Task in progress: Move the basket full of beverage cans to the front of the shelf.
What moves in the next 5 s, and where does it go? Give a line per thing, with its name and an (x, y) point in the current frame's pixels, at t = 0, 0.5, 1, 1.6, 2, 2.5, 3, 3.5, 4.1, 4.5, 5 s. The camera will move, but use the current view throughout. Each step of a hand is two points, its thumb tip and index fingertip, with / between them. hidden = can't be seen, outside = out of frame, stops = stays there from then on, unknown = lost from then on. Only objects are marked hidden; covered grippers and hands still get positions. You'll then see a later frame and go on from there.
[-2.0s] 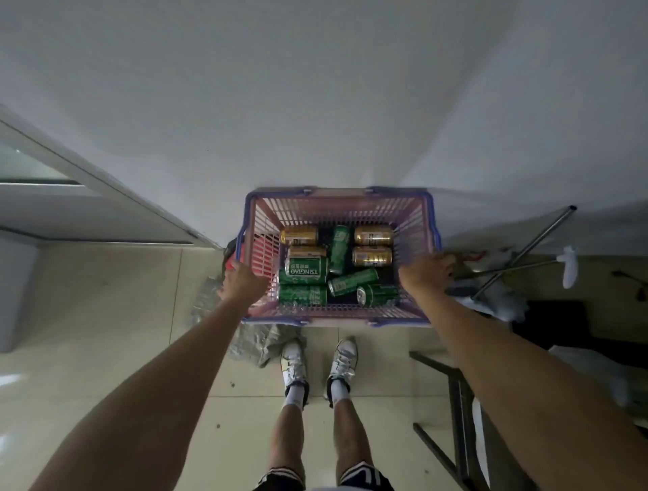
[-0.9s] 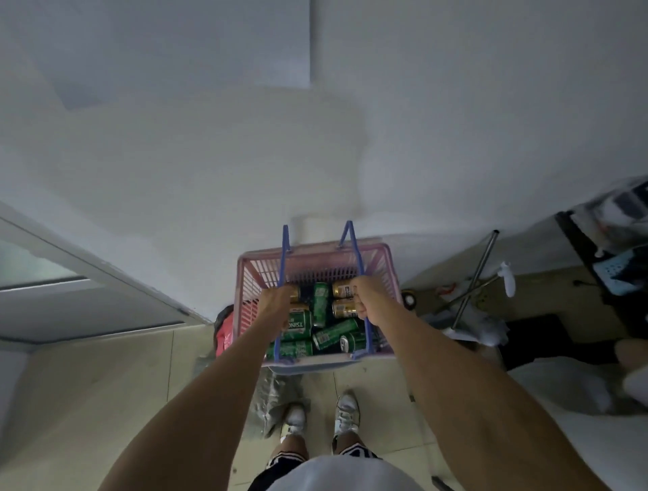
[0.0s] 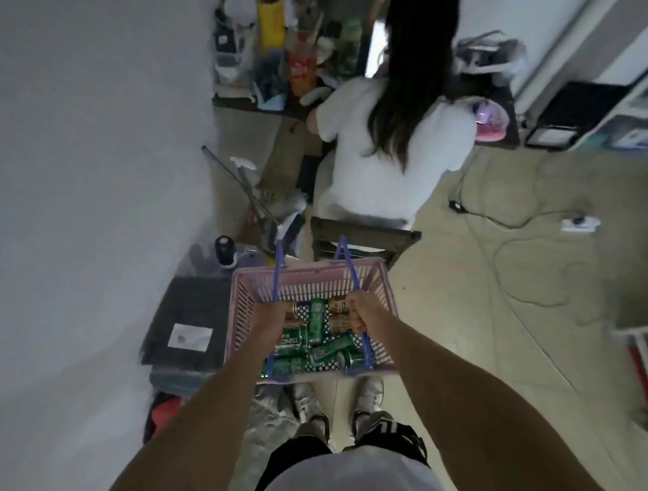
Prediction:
pink shopping basket with blue handles: (310, 321) (483, 371) (591, 385) (634, 303) outside outside outside outside outside outside outside
left hand: (287, 310)/(288, 312) (458, 341)/(449, 342) (569, 350)/(558, 347) (610, 279)/(605, 280) (638, 247)/(633, 249) outside outside outside outside outside outside
right hand: (352, 304)/(354, 305) (524, 387)/(531, 391) (643, 413)/(623, 412) outside outside outside outside outside outside outside outside

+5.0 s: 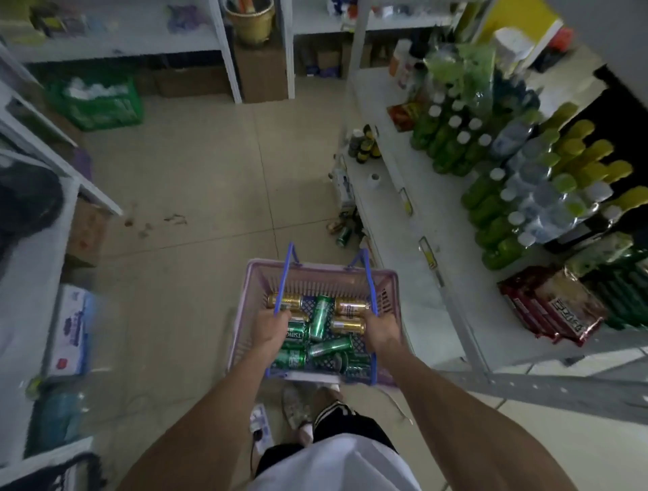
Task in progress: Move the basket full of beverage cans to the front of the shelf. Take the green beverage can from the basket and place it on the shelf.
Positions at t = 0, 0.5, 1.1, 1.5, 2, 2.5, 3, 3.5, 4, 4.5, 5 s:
pink shopping basket with blue handles: (317, 322) (327, 276) (344, 270) (335, 284) (331, 296) (332, 301) (333, 302) (331, 305) (348, 302) (357, 300) (356, 302)
left hand: (288, 314)/(287, 322) (317, 252)/(312, 259) (337, 237)/(329, 235) (333, 251)/(327, 252) (328, 270)/(324, 272) (320, 273)/(315, 272) (314, 254)/(310, 253) (296, 276)/(296, 280) (310, 279)/(313, 279) (318, 282)/(321, 282) (336, 279)/(334, 280)
right hand: (366, 315)/(368, 324) (364, 275)/(362, 285) (359, 283)/(350, 288) (351, 302)/(341, 303) (341, 311)/(335, 313) (336, 330)/(331, 331) (340, 341)/(340, 352) (305, 336)/(301, 338) (323, 327)/(323, 325) (336, 329)/(330, 331) (346, 316)/(343, 317)

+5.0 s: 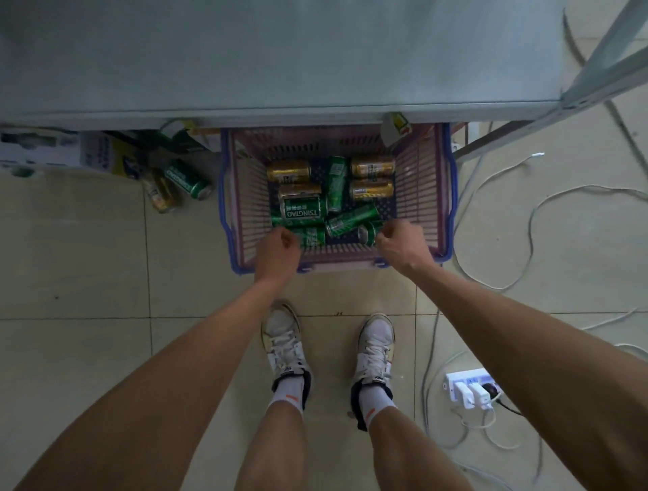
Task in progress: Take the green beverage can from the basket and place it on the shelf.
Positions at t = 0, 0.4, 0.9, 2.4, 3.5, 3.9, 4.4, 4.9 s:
tall green Sprite can: (305, 237) (305, 237) (315, 237) (325, 237) (302, 183) (288, 167) (287, 119) (237, 5)
tall green Sprite can: (352, 220) (341, 221) (344, 226) (358, 210) (374, 178) (370, 179) (366, 139) (338, 49)
left hand: (291, 237)/(295, 241) (300, 236)/(295, 245) (309, 230)/(317, 225) (322, 236)/(331, 217) (307, 208)/(299, 152) (295, 193)/(292, 130) (293, 156)/(299, 96) (262, 58)/outside
right hand: (379, 233)/(379, 240) (354, 235)/(352, 218) (350, 226)/(347, 219) (365, 217)/(355, 183) (378, 188)/(376, 158) (378, 189)/(367, 159) (376, 148)/(360, 110) (346, 77)/(338, 23)

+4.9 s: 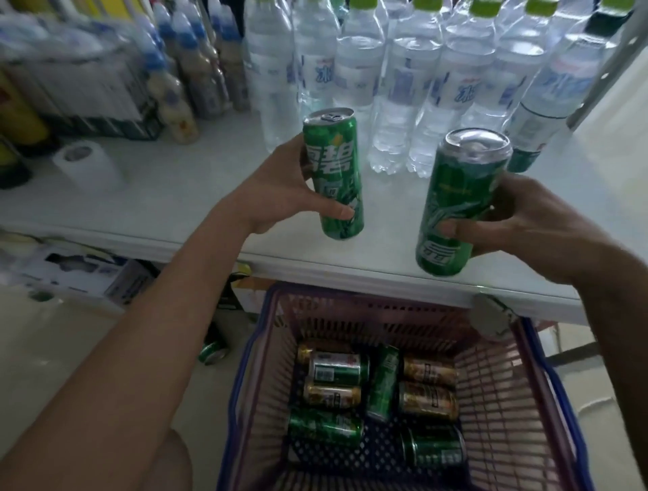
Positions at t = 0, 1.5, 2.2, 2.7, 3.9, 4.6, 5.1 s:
tall green Sprite can: (336, 174) (337, 152) (332, 147) (326, 152) stops
tall green Sprite can: (459, 202) (395, 166) (374, 155) (366, 151) stops
left hand: (348, 216)/(341, 156) (352, 189)/(335, 161) (346, 185)/(335, 160) (341, 203)/(320, 184) (370, 372)/(373, 364) (311, 445)/(323, 414) (329, 457)/(322, 426)
right hand: (458, 235)/(439, 195) (375, 201)/(397, 176) (383, 200)/(385, 169) (396, 219)/(394, 195) (390, 376)/(377, 354) (400, 394)/(372, 365) (400, 394)/(362, 368)

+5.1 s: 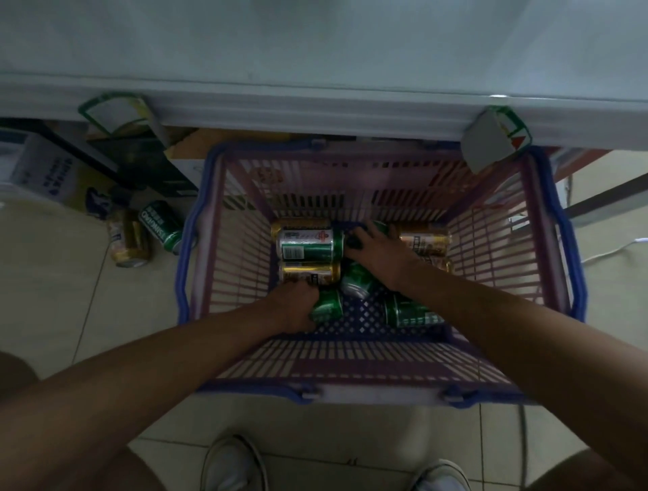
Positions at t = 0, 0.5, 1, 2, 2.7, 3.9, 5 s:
tall green Sprite can: (318, 307) (324, 304) (308, 246) outside outside outside outside
tall green Sprite can: (364, 266) (384, 264) (424, 224) outside outside outside outside
left hand: (313, 327)/(306, 302) (321, 331)/(327, 278) (312, 282)/(321, 225) outside outside outside (332, 87)/(346, 88)
right hand: (387, 266)/(346, 245) (398, 282)/(372, 232) (412, 269)/(404, 202) outside outside outside (454, 36)/(463, 20)

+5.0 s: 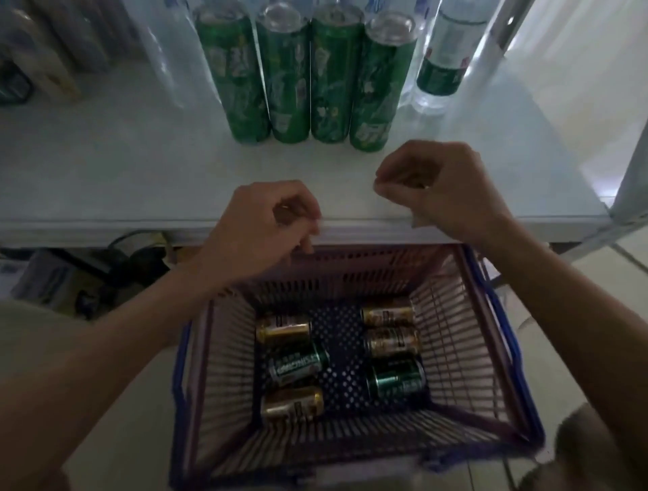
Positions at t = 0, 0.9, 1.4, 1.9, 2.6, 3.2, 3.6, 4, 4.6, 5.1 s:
green Tsingtao beer can: (298, 363) (298, 363) (304, 363) (309, 354) (304, 325) (311, 257) (344, 135) (415, 78) (432, 104) (437, 105)
green Tsingtao beer can: (396, 378) (396, 378) (390, 383) (387, 380) (372, 334) (421, 261) (485, 144) (538, 61) (538, 95) (493, 103)
left hand: (303, 221)/(313, 222) (312, 348)/(320, 346) (299, 384)/(285, 361) (310, 380)/(299, 354) (305, 356)/(297, 322) (322, 297)/(321, 249) (371, 177)/(358, 139) (448, 113)/(438, 72) (465, 120)/(413, 99) (466, 122)/(406, 106)
right hand: (379, 188)/(383, 180) (349, 365)/(343, 346) (415, 400)/(387, 357) (401, 402)/(382, 354) (378, 370)/(367, 312) (413, 307)/(408, 227) (468, 196)/(478, 113) (506, 102)/(543, 36) (516, 115)/(540, 88) (466, 130)/(496, 118)

